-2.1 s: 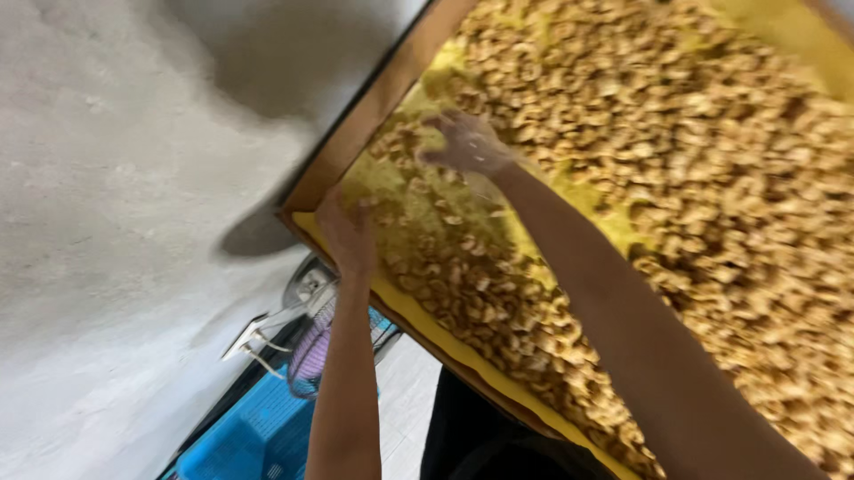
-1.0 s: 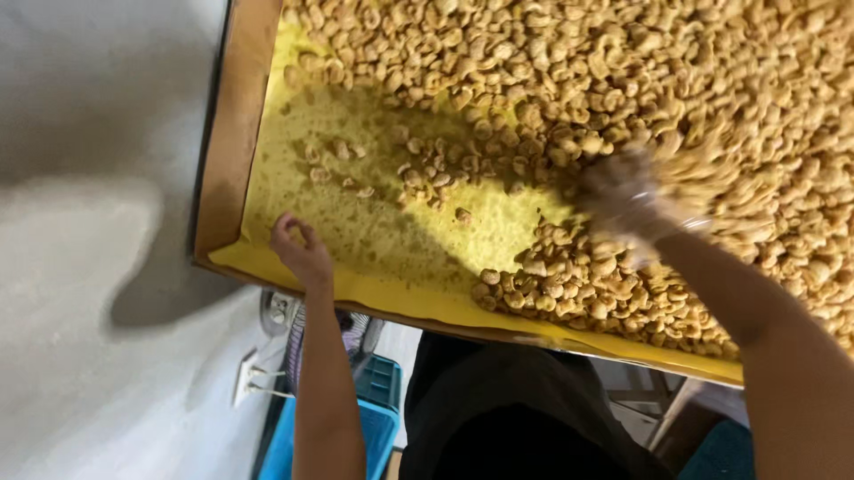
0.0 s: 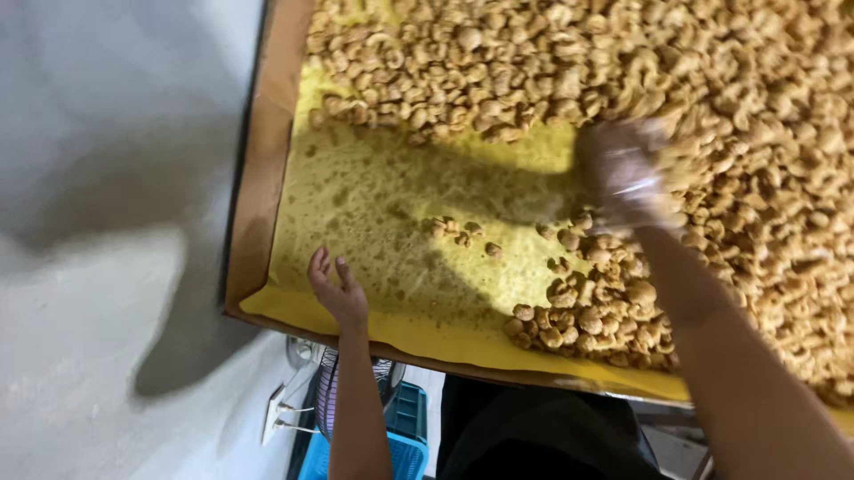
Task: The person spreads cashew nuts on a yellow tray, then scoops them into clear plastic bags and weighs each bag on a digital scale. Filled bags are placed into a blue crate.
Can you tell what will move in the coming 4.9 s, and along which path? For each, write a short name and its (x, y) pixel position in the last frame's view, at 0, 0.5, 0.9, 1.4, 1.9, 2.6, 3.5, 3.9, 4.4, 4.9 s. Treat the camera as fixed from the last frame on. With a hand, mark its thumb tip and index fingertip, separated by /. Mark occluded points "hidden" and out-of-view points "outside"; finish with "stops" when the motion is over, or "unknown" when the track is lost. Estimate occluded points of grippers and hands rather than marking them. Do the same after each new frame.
pile of golden cashew nuts: (667, 133) (697, 173) (721, 178) (757, 216) (774, 192) (844, 186) (638, 86) (627, 62) (652, 58) (632, 33)
left hand: (338, 258)/(322, 248) (419, 213)/(406, 199) (447, 218)/(439, 203) (492, 217)/(484, 199) (525, 220)/(517, 200) (557, 200)/(548, 186) (313, 175)/(308, 165) (310, 142)/(302, 132) (296, 64)/(296, 53) (304, 35)/(305, 27)
right hand: (542, 169)/(539, 137) (433, 237)/(422, 219) (670, 281)/(699, 206) (512, 320)/(509, 282) (815, 303)/(801, 268) (672, 221)/(662, 206) (348, 162)/(334, 124) (434, 83)/(432, 58) (570, 38)/(583, 20) (389, 27)/outside

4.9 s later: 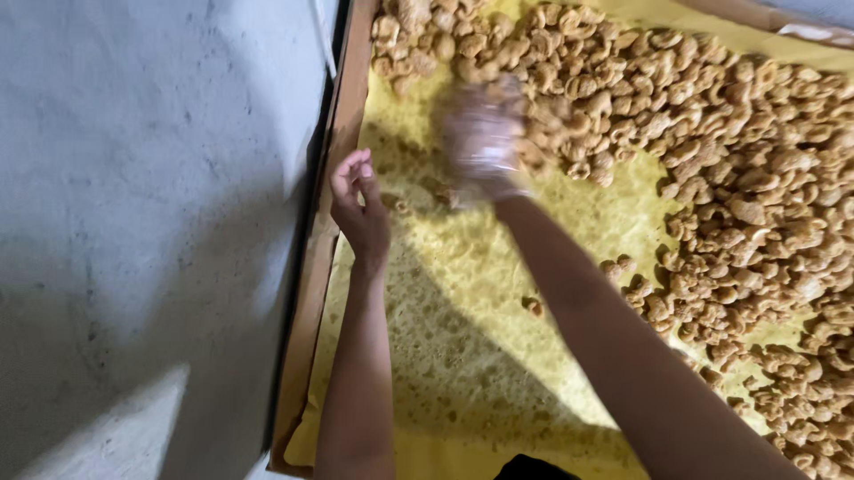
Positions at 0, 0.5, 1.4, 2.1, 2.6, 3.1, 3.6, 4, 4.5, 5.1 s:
pile of golden cashew nuts: (734, 180) (771, 185) (783, 219) (745, 199) (816, 245) (806, 271) (833, 285) outside outside outside
left hand: (364, 170)/(362, 158) (353, 117)/(354, 101) (380, 111)/(368, 91) (369, 134)/(359, 115) (463, 117)/(456, 93) (390, 160)/(378, 137) (444, 170)/(435, 149) (535, 171)/(526, 147) (621, 209)/(613, 185) (838, 204)/(830, 180)
right hand: (444, 139)/(440, 101) (666, 111)/(665, 93) (672, 133)/(700, 109) (465, 90)/(472, 58) (725, 186)/(788, 126) (423, 207)/(420, 188) (684, 179)/(696, 158) (671, 229)/(688, 204) (656, 308)/(665, 266) outside

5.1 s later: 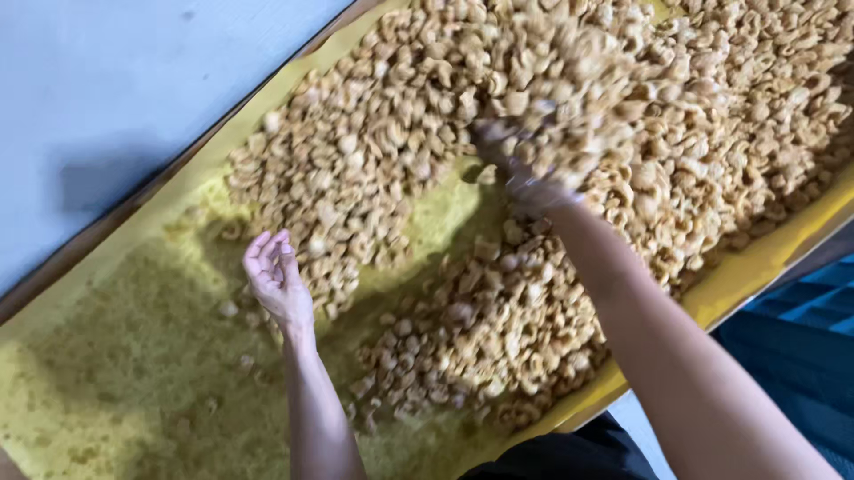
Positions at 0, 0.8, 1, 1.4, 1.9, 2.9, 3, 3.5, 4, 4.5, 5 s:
pile of golden cashew nuts: (560, 167) (527, 220) (496, 248) (531, 219) (461, 229) (523, 179) (531, 170) (575, 133) (495, 135) (484, 152) (606, 116)
left hand: (284, 246)/(266, 236) (252, 317)/(239, 305) (223, 371)/(209, 359) (243, 361)/(229, 352) outside/(100, 475) (212, 355)/(201, 348) (218, 347)/(207, 341) (308, 250)/(298, 243) (213, 284)/(207, 275) (208, 275)/(197, 270) (315, 177)/(305, 171)
right hand: (485, 181)/(460, 144) (379, 350)/(364, 322) outside/(270, 462) (462, 288)/(443, 268) (323, 297)/(301, 290) (397, 150)/(374, 130) (405, 140)/(384, 121) (539, 83)/(531, 8) (280, 211)/(263, 198) (263, 195)/(238, 167) (489, 57)/(467, 17)

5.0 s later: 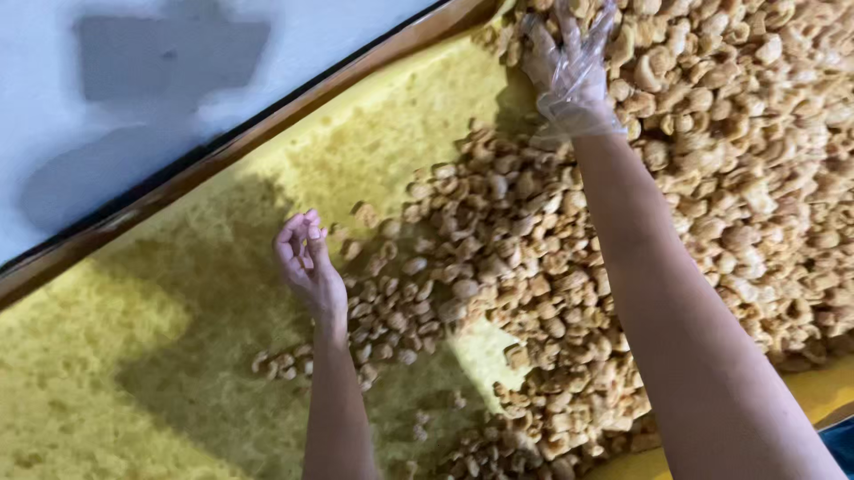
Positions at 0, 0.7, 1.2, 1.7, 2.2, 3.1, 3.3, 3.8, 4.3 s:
pile of golden cashew nuts: (654, 207) (661, 232) (686, 251) (697, 233) (742, 223) (657, 243) (668, 253) (666, 319) (666, 308)
left hand: (312, 232)/(301, 221) (361, 208)/(348, 193) (358, 260)/(342, 243) (433, 220)/(422, 201) (495, 207)/(485, 189) (498, 274)/(488, 257) (502, 285)/(490, 268) (343, 448)/(330, 432) outside
right hand: (537, 105)/(522, 56) (662, 80)/outside (444, 345)/(404, 320) (647, 193)/(649, 150) (804, 220)/(775, 200) (767, 303)/(794, 211) (838, 246)/(813, 213) outside (659, 330)/(654, 299)

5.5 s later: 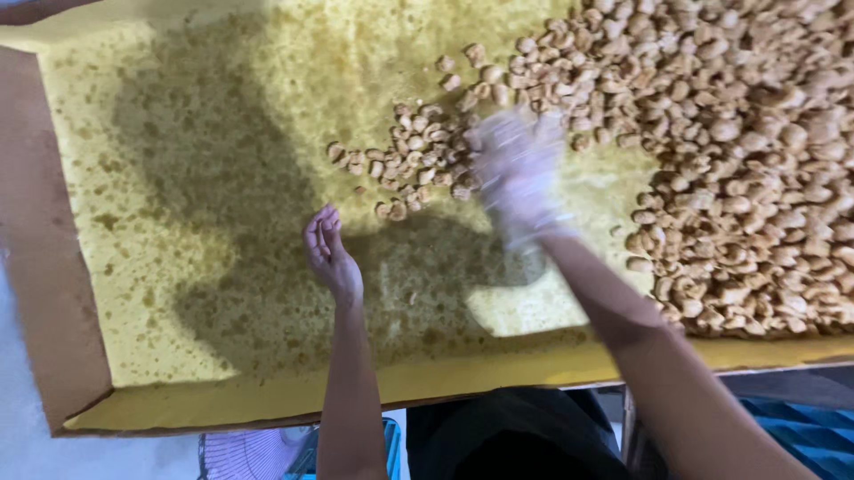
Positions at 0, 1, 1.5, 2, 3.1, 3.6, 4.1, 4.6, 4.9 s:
pile of golden cashew nuts: (734, 153) (644, 110) (749, 121) (796, 101) (843, 107) (841, 158) outside (842, 154) outside
left hand: (327, 224)/(325, 211) (300, 192)/(299, 180) (385, 129)/(383, 120) (445, 96)/(444, 84) (508, 76)/(506, 63) (529, 82)/(527, 69) (574, 96)/(573, 83) (584, 112)/(583, 98) (595, 120)/(594, 105)
right hand: (492, 163)/(490, 142) (330, 178)/(311, 152) (574, 39)/outside outside (680, 29)/outside (737, 65)/(725, 29) (597, 135)/(604, 111) (848, 129)/outside (690, 197)/(708, 174)

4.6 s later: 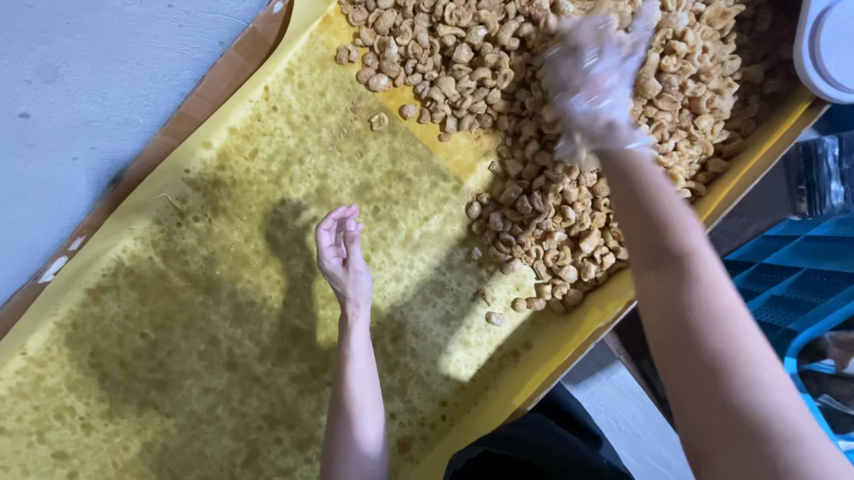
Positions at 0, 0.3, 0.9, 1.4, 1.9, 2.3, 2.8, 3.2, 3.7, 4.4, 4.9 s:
pile of golden cashew nuts: (567, 100) (582, 100) (579, 107) (594, 130) (605, 151) (546, 201) (614, 220) stops
left hand: (350, 225)/(344, 211) (360, 228)/(354, 214) (363, 242)/(355, 228) (362, 259)/(353, 244) (332, 312)/(325, 299) (436, 395)/(430, 396) (338, 418)/(324, 413) (367, 382)/(365, 381) outside outside outside
right hand: (552, 85)/(536, 40) (488, 212)/(482, 191) (576, 167)/(560, 142) (488, 309)/(488, 291) (543, 206)/(541, 192) (540, 285)/(540, 255) (606, 440)/(598, 433) outside/(609, 465) outside outside outside

